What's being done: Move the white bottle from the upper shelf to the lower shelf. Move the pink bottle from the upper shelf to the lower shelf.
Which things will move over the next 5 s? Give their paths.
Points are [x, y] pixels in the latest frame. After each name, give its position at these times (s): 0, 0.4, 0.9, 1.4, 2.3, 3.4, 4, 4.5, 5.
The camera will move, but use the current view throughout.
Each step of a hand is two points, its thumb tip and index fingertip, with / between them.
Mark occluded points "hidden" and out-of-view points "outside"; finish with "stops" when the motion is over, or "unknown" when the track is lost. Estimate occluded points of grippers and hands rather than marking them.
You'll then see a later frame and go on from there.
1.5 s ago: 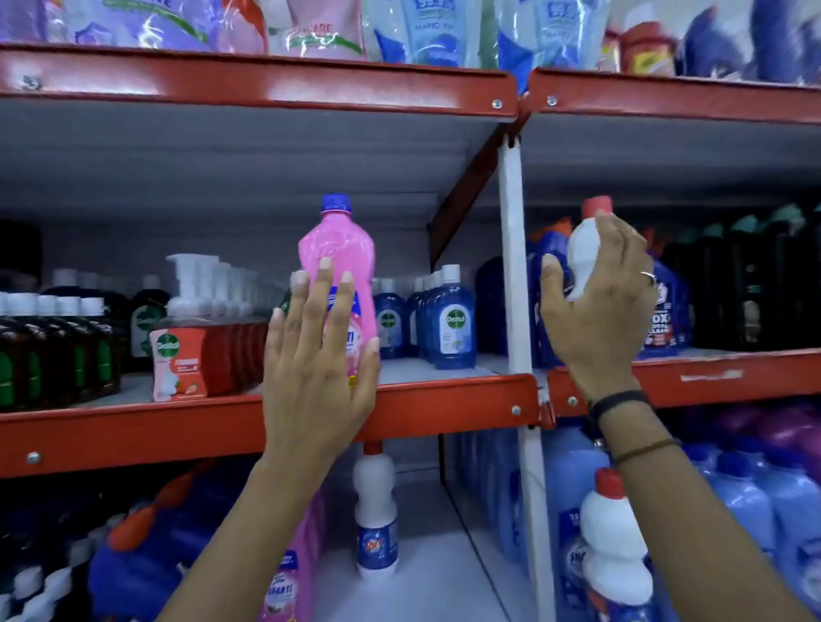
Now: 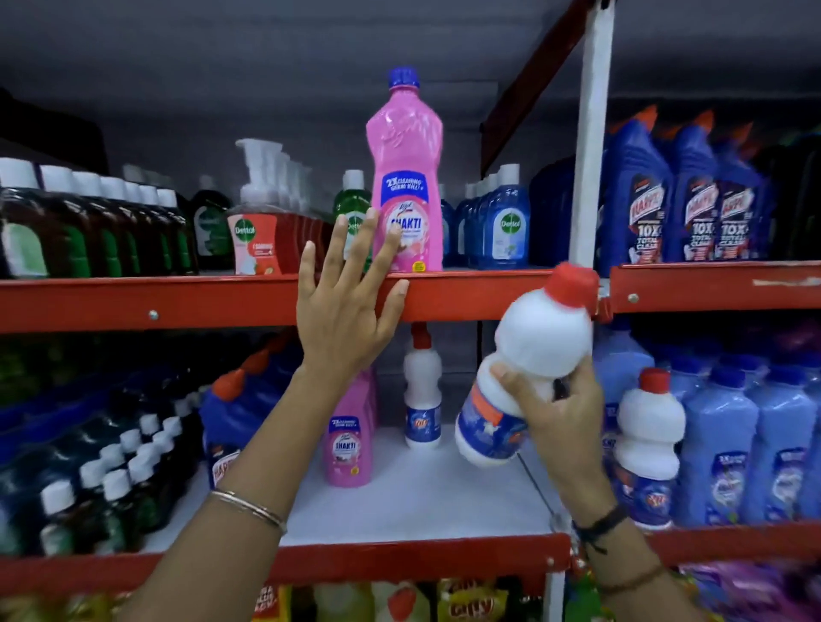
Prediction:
white bottle with red cap: [526, 365] [439, 411] [424, 408] [415, 402] stops
white bottle with red cap: [645, 449] [645, 449] [645, 449] [645, 449] [621, 427] [427, 446] stops
pink Shakti bottle with blue cap: [405, 173] [405, 173] [405, 173] [405, 173] [405, 173] [405, 173] [406, 177] [484, 141] [360, 386]
left hand: [400, 278]/[388, 227] [399, 277]/[389, 226] [400, 278]/[389, 227] [398, 279]/[388, 227] [397, 277]/[386, 227] [367, 276]/[350, 223] [288, 278]/[270, 225] [275, 286]/[261, 234] [274, 285]/[265, 235]
right hand: [498, 371]/[532, 333] [412, 410]/[450, 398] [399, 403]/[440, 400] [573, 402]/[576, 382] [586, 410]/[665, 395] [403, 433]/[467, 408] [355, 190]/[448, 167] [401, 168]/[482, 155] [297, 418]/[378, 390]

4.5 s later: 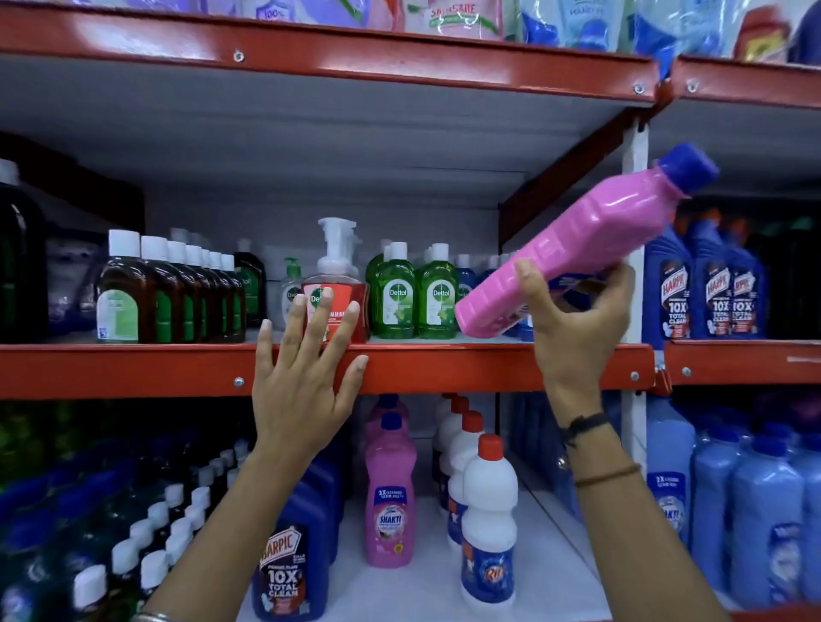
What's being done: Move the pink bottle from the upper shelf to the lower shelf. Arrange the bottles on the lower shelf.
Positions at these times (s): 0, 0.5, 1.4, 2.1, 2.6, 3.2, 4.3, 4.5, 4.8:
pink Shakti bottle with blue cap: [584, 240] [461, 460] [388, 517] stops
left hand: [360, 354]/[346, 305] [359, 354]/[351, 306] [358, 352]/[351, 306] [447, 503]/[451, 476] [441, 530]/[460, 517] [441, 534]/[455, 512] [348, 536]/[369, 502] [347, 529]/[368, 502] [341, 546]/[358, 509]
right hand: [520, 261]/[574, 249] [413, 494]/[476, 463] [353, 521]/[414, 508] [546, 527]/[527, 515] [562, 516]/[500, 525] [561, 519]/[501, 530] [461, 531]/[416, 515] [460, 533]/[417, 517] [452, 565]/[423, 526]

